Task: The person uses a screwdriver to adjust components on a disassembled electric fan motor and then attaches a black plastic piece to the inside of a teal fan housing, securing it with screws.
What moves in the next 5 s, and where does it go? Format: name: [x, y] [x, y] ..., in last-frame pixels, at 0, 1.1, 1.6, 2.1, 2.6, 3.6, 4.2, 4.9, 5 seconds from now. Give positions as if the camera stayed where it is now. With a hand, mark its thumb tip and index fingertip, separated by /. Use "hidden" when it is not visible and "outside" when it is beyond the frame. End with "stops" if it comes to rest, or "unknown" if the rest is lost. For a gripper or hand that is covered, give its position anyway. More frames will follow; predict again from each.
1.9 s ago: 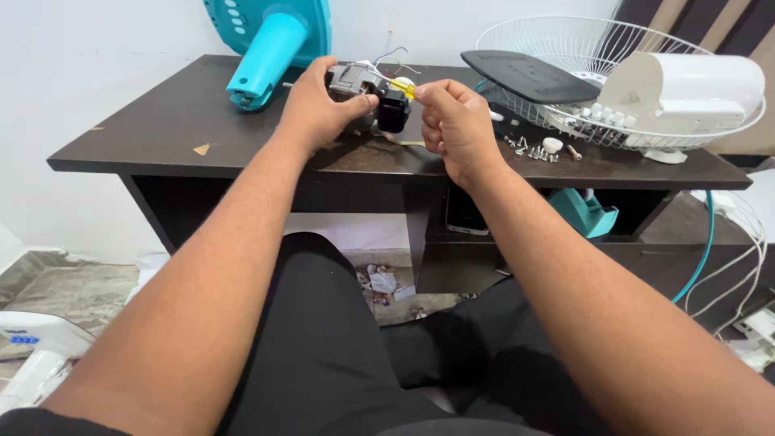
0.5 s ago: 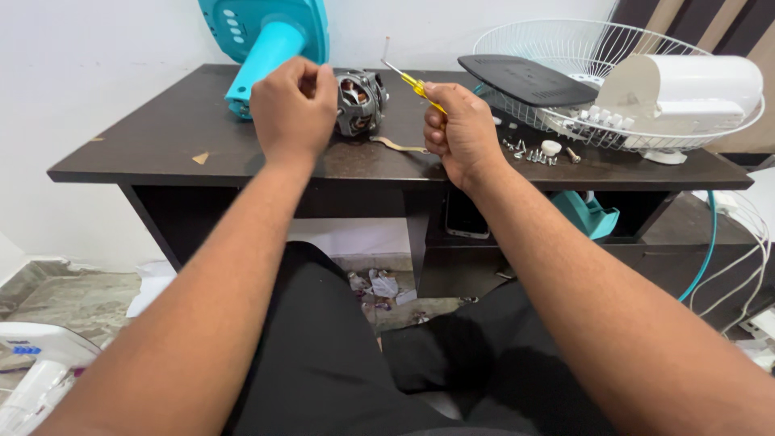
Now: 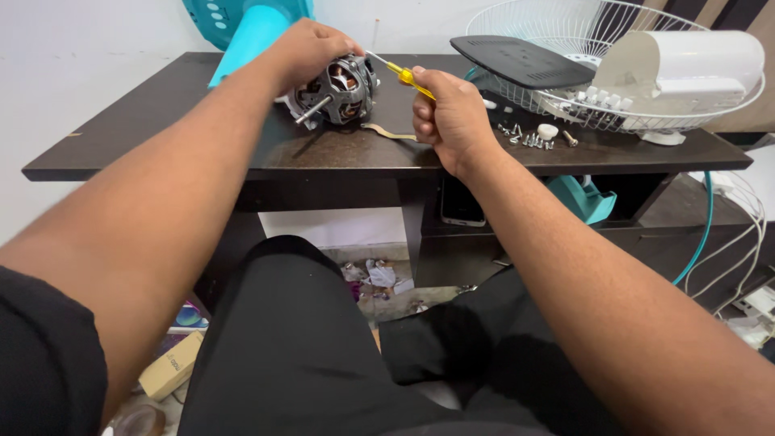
grey metal fan motor: [338, 92] [354, 89] [362, 90] [364, 91] [365, 92] stops
left hand: [343, 49]/[355, 57] [358, 40]/[358, 60] [357, 42]/[362, 60] [357, 41]/[354, 57] [363, 41]/[361, 57] [363, 50]/[363, 54] stops
right hand: [418, 71]/[405, 84] [421, 75]/[414, 85] [418, 78]/[410, 87] [426, 80]/[408, 82] [427, 78]/[412, 87] [411, 78]/[401, 84] [409, 71]/[416, 78] [424, 58]/[419, 72] [435, 60]/[421, 84]

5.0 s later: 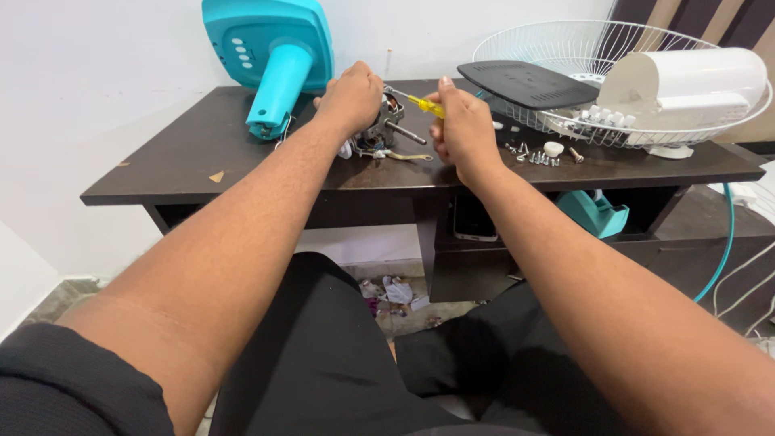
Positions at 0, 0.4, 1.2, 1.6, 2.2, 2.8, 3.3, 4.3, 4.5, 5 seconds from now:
right hand: [443, 86]/[431, 108] [438, 86]/[429, 102] [429, 79]/[436, 107] [429, 88]/[430, 106] [417, 109]/[412, 107] [439, 92]/[426, 97] stops

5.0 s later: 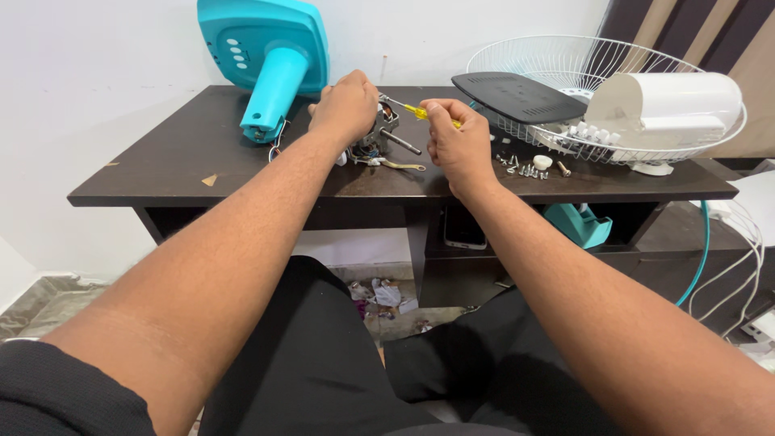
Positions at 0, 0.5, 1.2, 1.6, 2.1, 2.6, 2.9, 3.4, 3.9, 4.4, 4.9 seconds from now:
right hand: [431, 104]/[420, 109] [424, 108]/[425, 121] [429, 97]/[420, 114] [427, 98]/[424, 115] [422, 113]/[422, 108] [419, 121]/[411, 108] [421, 116]/[421, 105] [418, 121]/[418, 110] [420, 110]/[416, 106] stops

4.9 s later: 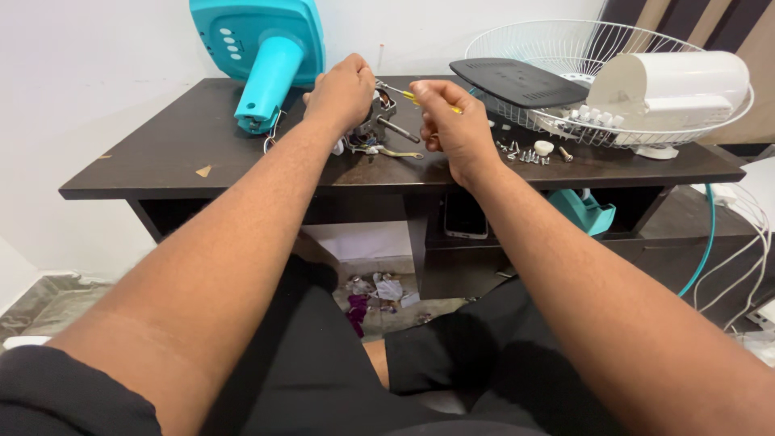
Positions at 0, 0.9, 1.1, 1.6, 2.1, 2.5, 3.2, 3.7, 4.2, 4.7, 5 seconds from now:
yellow-handled screwdriver: [413, 97] [421, 100] [413, 96] [413, 99] [413, 95] [421, 99] [414, 94] [406, 112] [400, 126] stops
right hand: [421, 92]/[416, 98] [431, 87]/[420, 94] [423, 90]/[423, 94] [420, 98]/[424, 96] [420, 97]/[424, 96] [426, 88]/[429, 96] [425, 98]/[424, 99] [419, 85]/[409, 118] [390, 83]/[399, 94] stops

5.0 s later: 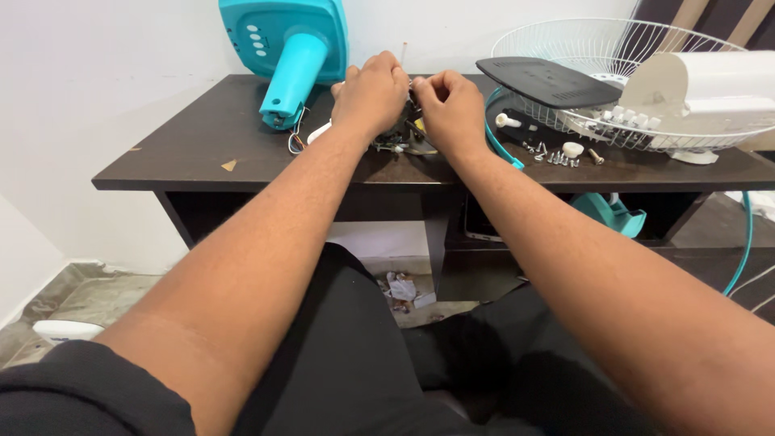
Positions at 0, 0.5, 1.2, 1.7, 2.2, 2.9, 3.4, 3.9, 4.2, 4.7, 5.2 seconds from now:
grey metal fan motor: [401, 122] [399, 121] [390, 110] [391, 106] [393, 106] [394, 108] stops
left hand: [397, 72]/[394, 74] [397, 71]/[394, 73] [346, 155]/[334, 120] [350, 151]/[342, 123] [348, 140]/[343, 125] stops
right hand: [419, 81]/[425, 95] [418, 82]/[423, 91] [418, 87]/[425, 90] [420, 81]/[425, 92] [423, 89]/[427, 92] [423, 92]/[429, 92] [428, 96]/[430, 92] stops

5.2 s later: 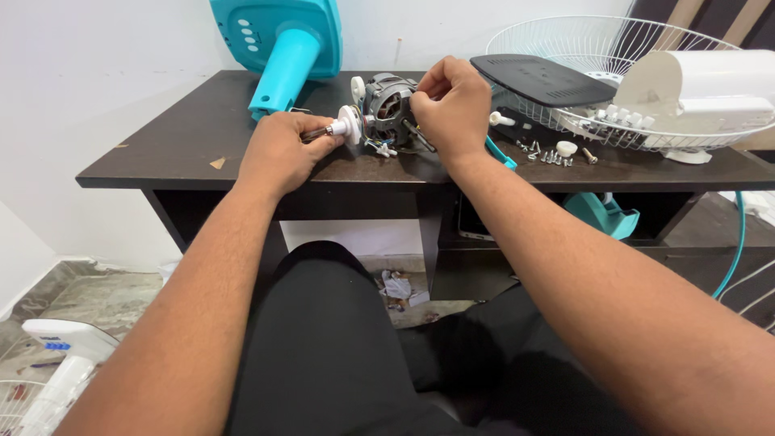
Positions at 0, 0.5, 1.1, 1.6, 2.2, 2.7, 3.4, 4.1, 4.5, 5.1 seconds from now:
right hand: [421, 93]/[427, 93] [422, 89]/[424, 90] [424, 86]/[427, 91] [422, 82]/[427, 102] [434, 73]/[426, 105] [423, 88]/[430, 107] [429, 86]/[430, 104] [427, 87]/[440, 107] [428, 85]/[428, 106] [438, 82]/[430, 105]

